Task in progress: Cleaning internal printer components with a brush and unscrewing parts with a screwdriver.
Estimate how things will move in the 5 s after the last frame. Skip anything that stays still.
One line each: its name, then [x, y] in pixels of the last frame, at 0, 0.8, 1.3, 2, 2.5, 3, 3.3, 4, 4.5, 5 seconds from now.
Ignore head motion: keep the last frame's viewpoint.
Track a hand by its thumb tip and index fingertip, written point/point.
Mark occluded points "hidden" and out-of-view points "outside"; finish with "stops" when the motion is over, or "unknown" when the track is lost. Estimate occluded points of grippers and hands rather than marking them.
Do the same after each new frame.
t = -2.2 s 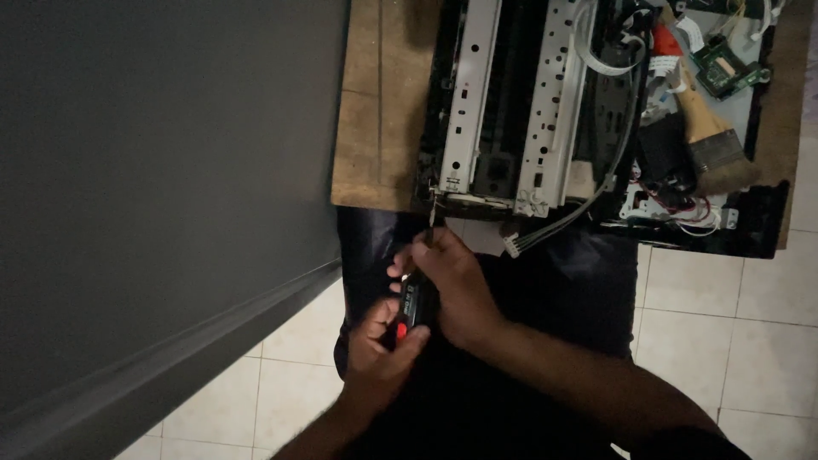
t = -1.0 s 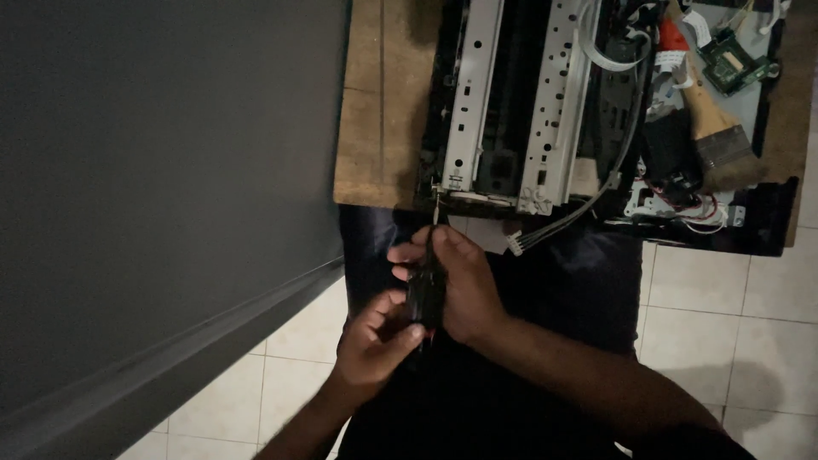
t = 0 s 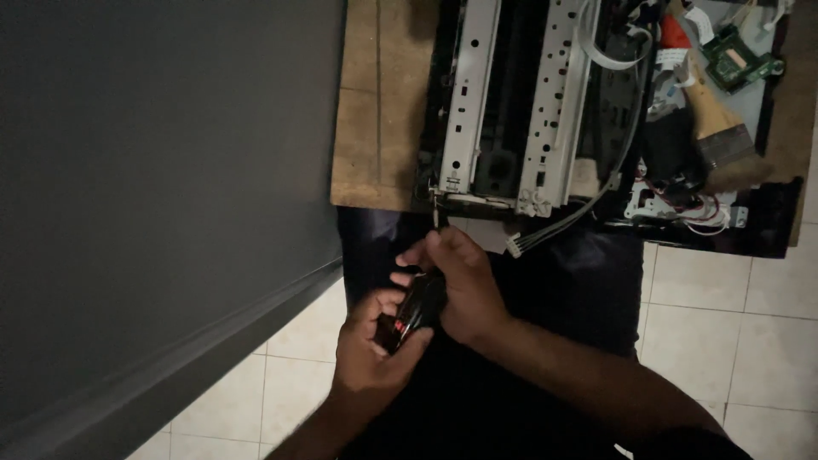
left hand: [422, 339]/[412, 307] [406, 337]/[419, 301] [418, 344]/[428, 318] [410, 342]/[416, 298] [420, 342]/[419, 318] [424, 348]/[421, 331] [441, 352]/[414, 327] [429, 340]/[409, 310] [412, 341]/[422, 314] [426, 345]/[421, 306]
right hand: [435, 240]/[426, 251] [447, 234]/[405, 247] [445, 239]/[424, 253] [441, 239]/[416, 253] [429, 252]/[428, 259] [443, 243]/[414, 249] [444, 242]/[434, 249] [428, 259]/[418, 260] [440, 250]/[411, 252] [438, 252]/[423, 265]

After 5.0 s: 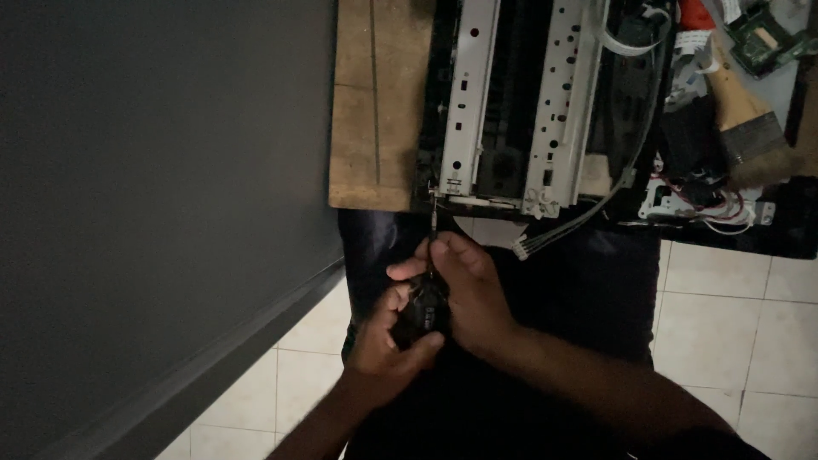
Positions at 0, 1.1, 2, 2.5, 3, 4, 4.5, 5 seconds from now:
black and red screwdriver: [427, 298] [433, 287] [434, 290] [422, 281] [432, 286] stops
left hand: [432, 342]/[425, 302] [422, 329]/[431, 293] [444, 339]/[428, 302] [421, 320]/[415, 300] [443, 333]/[429, 295] [436, 331]/[411, 307] stops
right hand: [439, 247]/[424, 262] [447, 234]/[426, 243] [447, 236]/[432, 244] [451, 227]/[420, 231] [442, 234]/[431, 236] [439, 240]/[426, 244] [448, 233]/[429, 240] [436, 240]/[430, 242]

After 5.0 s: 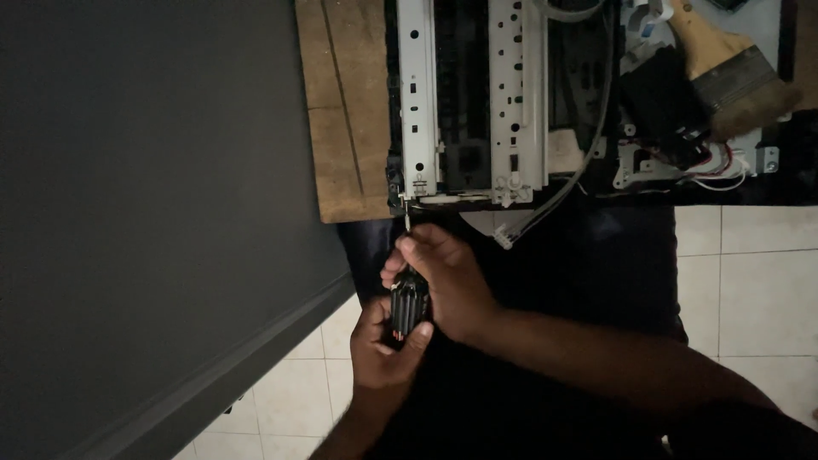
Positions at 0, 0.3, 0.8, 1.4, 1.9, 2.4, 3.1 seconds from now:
black and red screwdriver: [409, 294] [411, 295] [415, 296] [417, 296] [499, 311] [527, 316] hidden
left hand: [426, 332]/[414, 316] [429, 331]/[415, 312] [424, 339]/[413, 313] [420, 336]/[405, 306] [379, 238]/[355, 208] [392, 226]/[385, 208] [406, 243]/[391, 223]
right hand: [408, 250]/[404, 252] [413, 244]/[402, 249] [417, 239]/[403, 246] [419, 235]/[402, 247] [490, 272]/[474, 283] [529, 293]/[510, 304] [495, 318]/[488, 329]

